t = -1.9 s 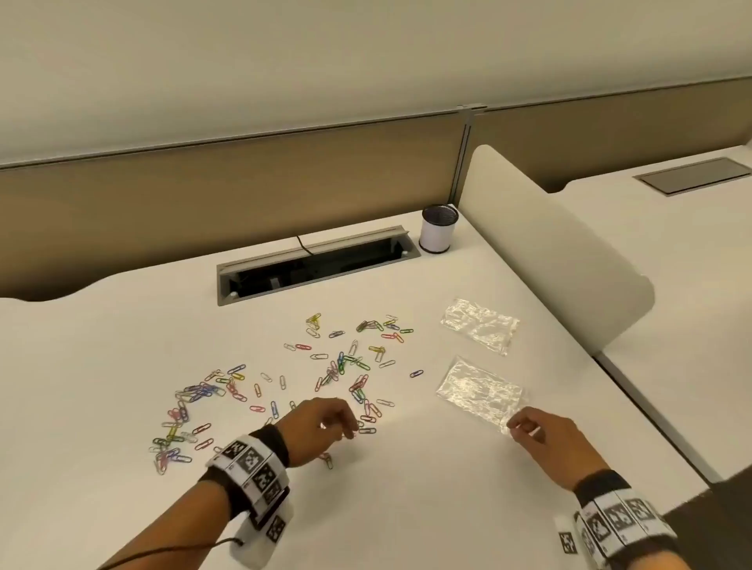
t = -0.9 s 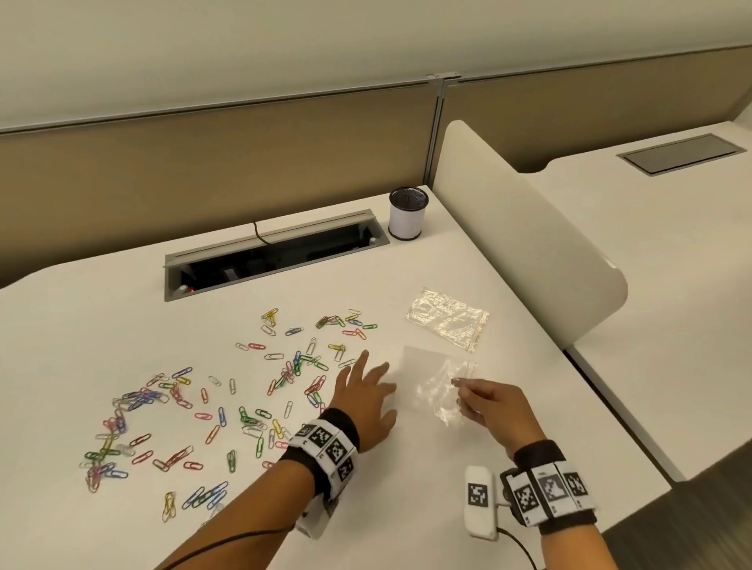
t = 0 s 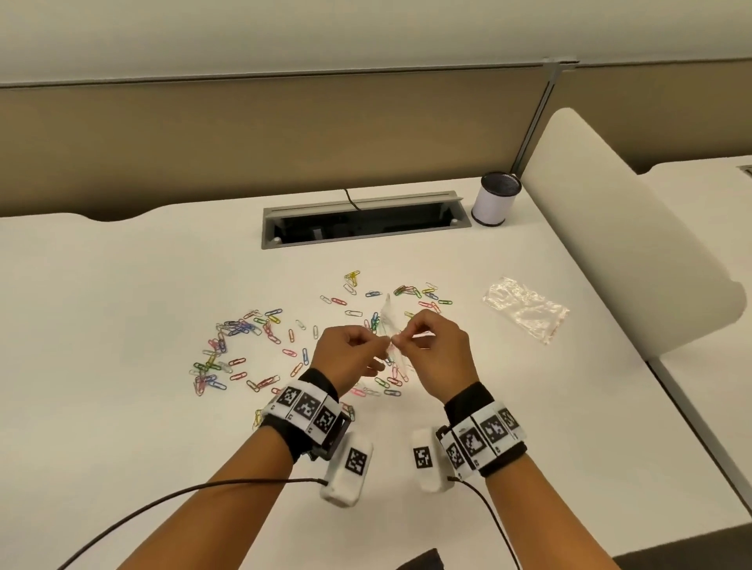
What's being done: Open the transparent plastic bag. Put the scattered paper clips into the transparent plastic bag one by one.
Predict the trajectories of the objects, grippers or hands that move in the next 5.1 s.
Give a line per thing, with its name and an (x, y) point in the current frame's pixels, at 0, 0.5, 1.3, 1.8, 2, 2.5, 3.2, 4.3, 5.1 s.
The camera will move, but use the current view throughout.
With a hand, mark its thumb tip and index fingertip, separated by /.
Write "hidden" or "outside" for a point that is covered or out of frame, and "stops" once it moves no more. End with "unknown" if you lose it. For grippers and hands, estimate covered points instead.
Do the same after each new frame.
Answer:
transparent plastic bag: (392, 335) (350, 355) (338, 345) (333, 340) (327, 337) (339, 345) (346, 362) (321, 359) (334, 367)
small bunch of colored paper clips: hidden hidden hidden hidden hidden hidden hidden (386, 373) (375, 383)
left hand: (384, 340)/(384, 349) (335, 355)/(325, 367) (346, 373)/(345, 310) (341, 358)/(333, 325) (336, 354)/(325, 320) (348, 365)/(336, 328) (355, 386)/(345, 346) (332, 378)/(315, 350) (344, 392)/(327, 358)
right hand: (399, 341)/(408, 338) (380, 344)/(357, 331) (329, 369)/(330, 321) (364, 306)/(362, 298) (413, 301)/(426, 285) (379, 358)/(386, 321) (397, 346)/(399, 340) (419, 353)/(453, 336) (397, 384)/(381, 377)

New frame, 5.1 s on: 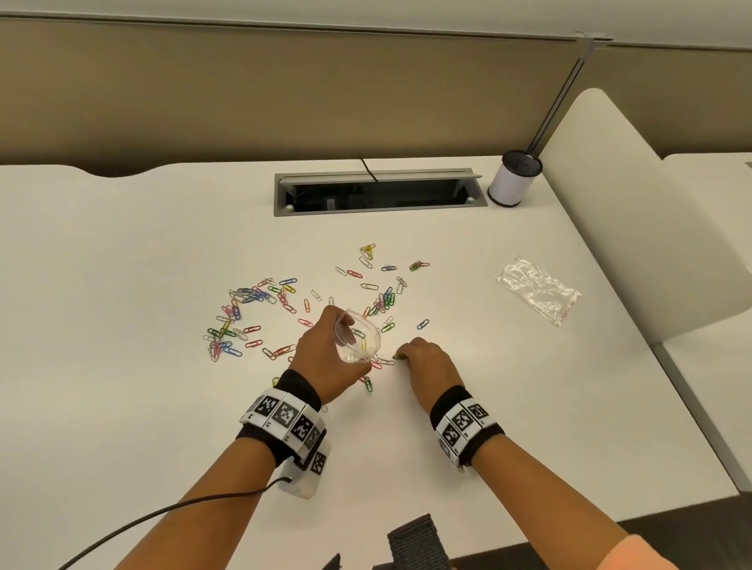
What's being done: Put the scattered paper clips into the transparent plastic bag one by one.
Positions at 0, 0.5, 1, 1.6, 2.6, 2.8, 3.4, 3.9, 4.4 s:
transparent plastic bag: (358, 338) (358, 352) (367, 352) (360, 366) (337, 353) (328, 343) (343, 339) (355, 356) (362, 362)
small bunch of colored paper clips: (398, 356) (405, 336) (371, 326) hidden hidden hidden hidden hidden hidden
bunch of mostly green paper clips: (385, 300) (385, 300) (385, 300) (385, 300) (385, 300) (385, 300) (373, 313) (396, 334) (367, 332)
left hand: (368, 363)/(351, 329) (368, 375)/(351, 341) (378, 375)/(364, 339) (370, 390)/(356, 355) (350, 371)/(332, 340) (343, 358)/(324, 330) (358, 357)/(340, 329) (368, 377)/(350, 345) (375, 386)/(355, 351)
right hand: (414, 358)/(397, 351) (407, 341)/(405, 337) (379, 327)/(371, 322) (460, 451)/(461, 430) (411, 307)/(408, 308) (414, 281)/(426, 263) (374, 327)/(372, 302) (401, 329)/(395, 326) (372, 332)/(366, 320)

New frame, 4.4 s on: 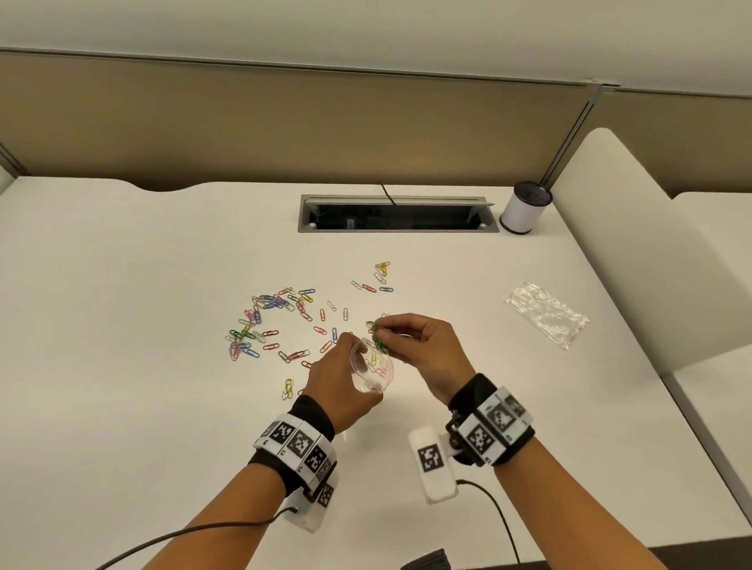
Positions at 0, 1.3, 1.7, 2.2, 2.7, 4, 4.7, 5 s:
transparent plastic bag: (371, 365) (329, 354) (326, 358) (332, 365) (345, 370) (248, 357) (213, 372) (216, 373)
small bunch of colored paper clips: hidden (385, 363) (364, 363) (389, 372) (384, 348) hidden hidden hidden
small bunch of colored paper clips: hidden hidden hidden hidden hidden (311, 395) (313, 385) (318, 361)
left hand: (383, 389)/(366, 355) (343, 368)/(321, 343) (338, 375)/(317, 348) (345, 383)/(324, 354) (354, 390)/(334, 361) (270, 370)/(238, 349) (237, 383)/(201, 366) (239, 384)/(204, 368)
right hand: (382, 336)/(378, 324) (375, 379)/(422, 335) (362, 387)/(370, 350) (391, 372)/(388, 371) (390, 349)/(384, 341) (361, 363)/(369, 356) (335, 458)/(312, 399) (303, 446)/(286, 389)

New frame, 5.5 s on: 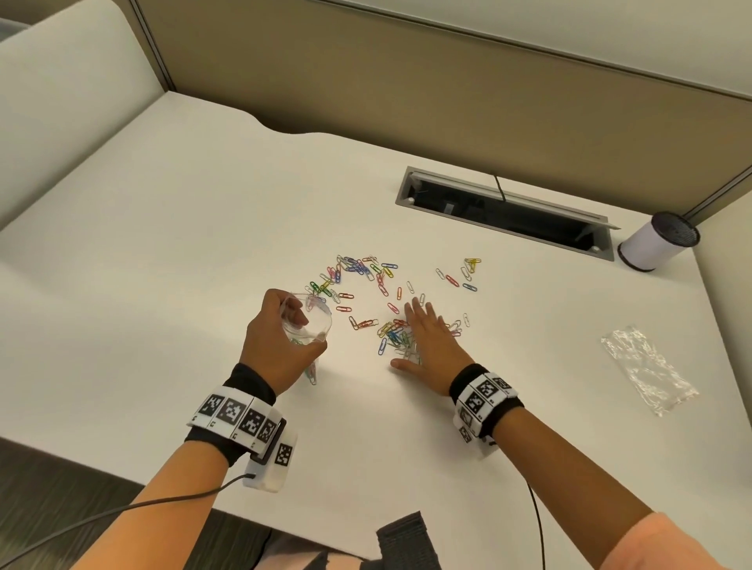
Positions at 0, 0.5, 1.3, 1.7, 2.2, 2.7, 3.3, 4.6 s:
transparent plastic bag: (307, 320) (331, 321) (358, 331) (383, 338) (377, 335) (367, 335) (368, 342) (394, 357)
small bunch of colored paper clips: (394, 335) (397, 340) (419, 318) (384, 319) hidden hidden hidden hidden
small bunch of colored paper clips: hidden hidden (425, 355) (425, 355) (425, 355) (426, 351) (425, 355) (401, 343)
left hand: (321, 337)/(297, 311) (344, 338)/(323, 311) (368, 349)/(350, 319) (396, 353)/(379, 321) (389, 353)/(371, 322) (376, 353)/(360, 322) (379, 361)/(360, 330) (404, 373)/(389, 340)
right hand: (388, 362)/(405, 307) (407, 347)/(393, 339) (420, 320)/(417, 312) (380, 327)/(379, 321) (453, 332)/(457, 318) (401, 368)/(435, 320) (435, 357)/(430, 363) (395, 346)/(396, 341)

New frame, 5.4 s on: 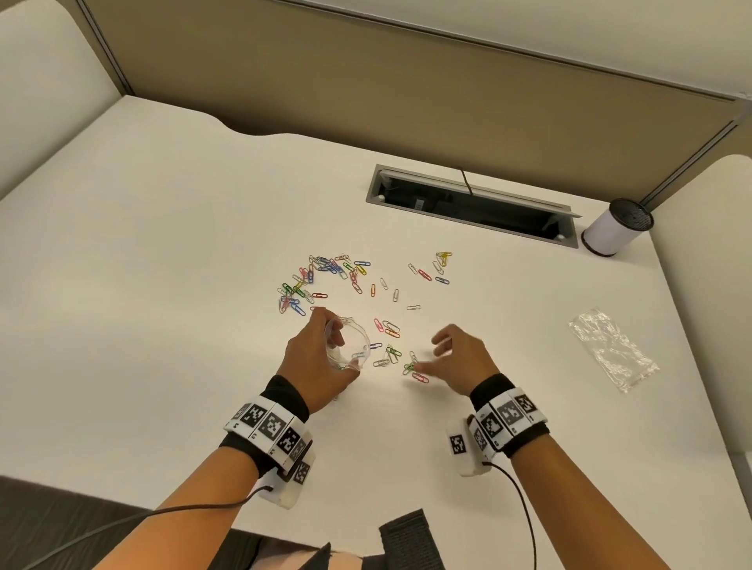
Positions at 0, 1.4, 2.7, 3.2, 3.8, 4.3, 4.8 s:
transparent plastic bag: (348, 346) (327, 351) (347, 359) (339, 357) (318, 352) (307, 352) (322, 346)
small bunch of colored paper clips: (395, 356) (373, 349) (355, 350) hidden hidden hidden hidden
bunch of green and pink paper clips: hidden hidden (394, 367) (394, 367) (370, 329) (366, 326) (364, 342)
left hand: (360, 364)/(341, 332) (338, 370)/(318, 339) (359, 376)/(340, 345) (351, 374)/(330, 344) (330, 370)/(309, 342) (318, 368)/(294, 341) (333, 365)/(310, 336)
right hand: (413, 362)/(430, 345) (381, 357)/(369, 333) (355, 344)/(350, 341) (401, 352)/(409, 333) (367, 342)/(380, 327) (364, 304)/(371, 275) (363, 352)/(353, 328)

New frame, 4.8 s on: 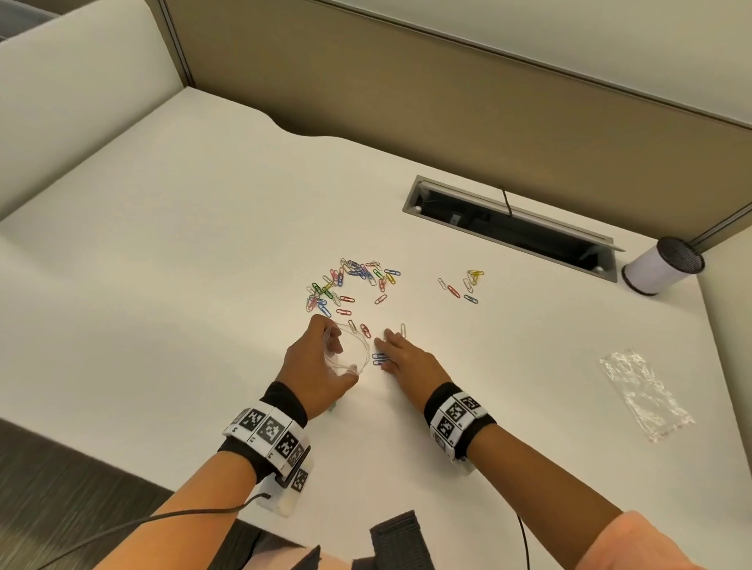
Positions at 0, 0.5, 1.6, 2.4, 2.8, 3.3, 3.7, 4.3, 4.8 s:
transparent plastic bag: (347, 350) (353, 360) (378, 364) (361, 359) (354, 346) (349, 334) (356, 336) (350, 348) (346, 356)
bunch of yellow and white paper clips: (474, 279) (474, 279) (474, 279) (474, 279) (475, 279) (449, 305) (429, 327) (396, 361) (408, 356)
left hand: (355, 371)/(336, 339) (362, 379)/(344, 345) (385, 383)/(371, 348) (370, 377)/(354, 345) (364, 362)/(347, 333) (359, 350)/(342, 321) (364, 353)/(348, 323) (358, 369)/(344, 335) (357, 375)/(341, 342)
right hand: (384, 362)/(376, 335) (399, 360)/(396, 359) (390, 337)/(382, 332) (400, 371)/(411, 365) (461, 294)/(476, 281) (437, 294)/(452, 272) (387, 348)/(407, 307) (407, 359)/(395, 359) (410, 356)/(411, 356)

